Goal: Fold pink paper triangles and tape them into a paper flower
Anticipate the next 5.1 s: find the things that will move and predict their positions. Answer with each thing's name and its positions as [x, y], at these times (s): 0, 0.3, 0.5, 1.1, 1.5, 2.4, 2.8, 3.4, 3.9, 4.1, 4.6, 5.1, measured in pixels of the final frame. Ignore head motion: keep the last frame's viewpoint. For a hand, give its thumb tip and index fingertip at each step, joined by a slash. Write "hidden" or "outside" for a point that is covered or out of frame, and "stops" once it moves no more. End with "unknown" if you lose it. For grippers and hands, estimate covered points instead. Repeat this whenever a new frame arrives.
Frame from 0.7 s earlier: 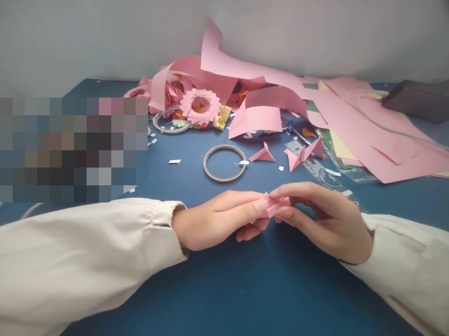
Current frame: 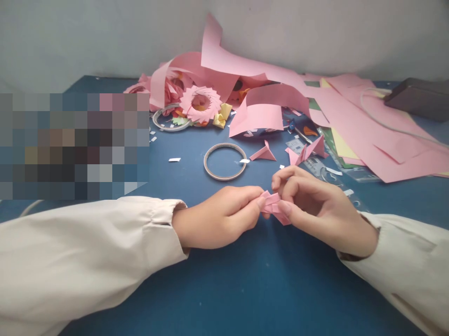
folded pink paper triangle assembly: [274, 205] [267, 201] [268, 198] [268, 200] [267, 199] [269, 204] [269, 204] [269, 205] [269, 203] stops
left hand: [270, 200]/[262, 221] [276, 205]/[254, 218] [274, 207]/[251, 218] [272, 204]/[257, 219] [269, 205]/[252, 216] [268, 204]/[266, 225] [269, 205]/[264, 225] [265, 208]/[265, 225] [264, 208]/[265, 224] [265, 208]/[264, 223] [262, 206]/[260, 221] [261, 204]/[260, 221]
right hand: [276, 205]/[290, 215] [275, 204]/[287, 217] [274, 204]/[280, 199] [272, 202]/[269, 205] [271, 207]/[268, 203] [272, 203]/[266, 213] [272, 209]/[271, 217] [270, 210]/[273, 218] [269, 209]/[271, 216] [268, 210]/[272, 218] [268, 210]/[268, 216] [267, 208]/[265, 214]

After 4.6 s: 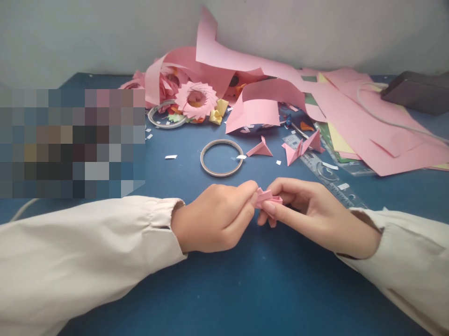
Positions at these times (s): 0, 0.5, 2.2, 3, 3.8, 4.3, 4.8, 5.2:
folded pink paper triangle assembly: [267, 199] [267, 196] [264, 192] [258, 181] [259, 181] [254, 164] [249, 159] [262, 182]
blue and silver drawing compass: [296, 127] [296, 127] [294, 126] [295, 136] [296, 152] [288, 157] [302, 165] [291, 207]
left hand: [257, 200]/[256, 215] [257, 199]/[256, 215] [253, 187]/[254, 206] [246, 176]/[251, 196] [250, 179]/[252, 201] [252, 176]/[255, 188] [240, 166]/[241, 184] [251, 183]/[251, 202]
right hand: [264, 205]/[263, 210] [263, 202]/[261, 208] [305, 133]/[303, 134] unknown

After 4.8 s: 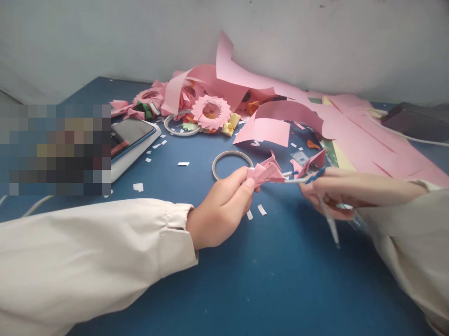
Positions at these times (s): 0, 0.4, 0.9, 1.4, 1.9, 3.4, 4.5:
folded pink paper triangle assembly: [265, 173] [279, 195] [277, 201] [280, 204] [278, 203] [279, 206] [264, 232]
thin roll of white tape: [232, 166] [232, 166] [232, 166] [232, 166] [232, 166] [232, 166] [245, 155]
blue and silver drawing compass: [314, 182] [302, 182] stops
left hand: [257, 178]/[256, 195] [268, 195]/[267, 214] [271, 203]/[273, 221] [274, 205]/[275, 225] [276, 204]/[274, 227] [274, 210]/[276, 226] [241, 167]/[239, 174]
right hand: [301, 186]/[328, 203] [295, 192]/[279, 186] [279, 207]/[274, 211] [277, 214]/[275, 214] [275, 213]/[284, 215] [279, 205]/[286, 221] [335, 223]/[313, 221]

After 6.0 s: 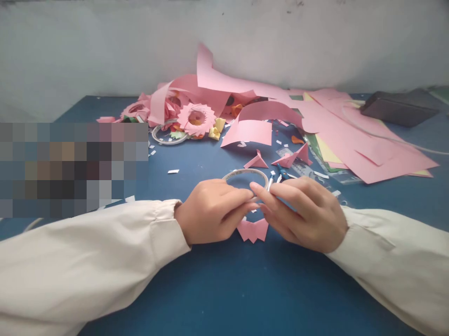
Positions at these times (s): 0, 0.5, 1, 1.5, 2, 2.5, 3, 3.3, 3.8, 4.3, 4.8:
thin roll of white tape: [246, 185] [240, 185] [243, 187] [256, 203] [263, 210] [258, 205] [262, 205] [263, 206] [228, 160] [229, 176] [228, 180]
small piece of white tape: hidden hidden hidden hidden hidden hidden [274, 221] [276, 224] [287, 242] [252, 181] [246, 194]
left hand: [254, 207]/[252, 210] [253, 206]/[250, 210] [253, 210]/[258, 212] [268, 222]/[271, 240] [281, 218]/[286, 238] [275, 214]/[278, 230] [272, 219]/[274, 237] [269, 222]/[272, 243] [232, 165]/[235, 174] [248, 190]/[231, 192] [250, 192]/[254, 222]
right hand: [266, 199]/[256, 189] [266, 206]/[255, 202] [276, 214]/[260, 212] [286, 219]/[273, 223] [292, 220]/[280, 235] [292, 220]/[278, 230] [292, 220]/[284, 235] [295, 223]/[283, 236] [308, 245]/[286, 240] [290, 178]/[249, 181] [293, 231]/[249, 193]

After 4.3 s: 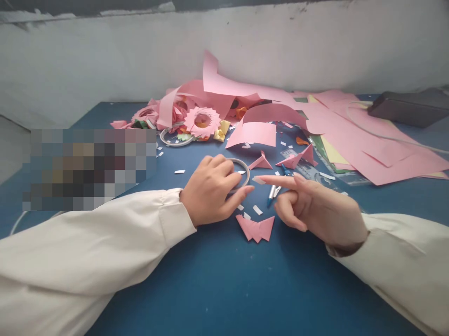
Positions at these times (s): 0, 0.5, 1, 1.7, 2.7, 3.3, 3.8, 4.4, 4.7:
folded pink paper triangle assembly: [255, 228] [255, 228] [255, 228] [262, 227] [243, 220] [241, 216] [248, 179] [244, 173] [244, 173]
small piece of white tape: [255, 179] [250, 190] [249, 188] [273, 185] hidden hidden hidden hidden hidden
left hand: [252, 188]/[235, 191] [253, 188]/[257, 218] [246, 191]/[245, 216] [265, 221]/[252, 216] [237, 206]/[255, 218] [230, 174]/[239, 186] [248, 172]/[248, 196] [252, 182]/[244, 204] [249, 182]/[244, 204]
right hand: [293, 176]/[253, 179] [296, 226]/[252, 189] [289, 228]/[255, 182] [316, 195]/[274, 184] [282, 233]/[254, 229] [275, 234]/[251, 228] [279, 219]/[255, 189] [267, 212]/[249, 189] [266, 213]/[249, 188]

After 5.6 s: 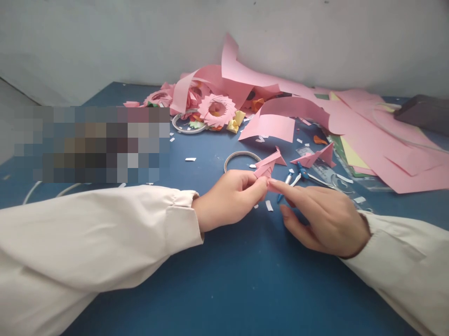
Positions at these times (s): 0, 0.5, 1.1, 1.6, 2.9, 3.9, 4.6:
folded pink paper triangle assembly: [266, 168] [270, 169] [287, 190] [284, 198] [273, 209] [270, 209] [267, 208]
left hand: [272, 180]/[257, 203] [275, 184]/[259, 208] [284, 196]/[274, 222] [290, 206]/[275, 234] [270, 201]/[257, 203] [266, 202]/[250, 207] [262, 196]/[262, 198]
right hand: [285, 207]/[272, 186] [291, 206]/[274, 188] [285, 210]/[287, 226] [306, 194]/[296, 179] [281, 219]/[275, 209] [289, 216]/[275, 207] [278, 202]/[276, 200]

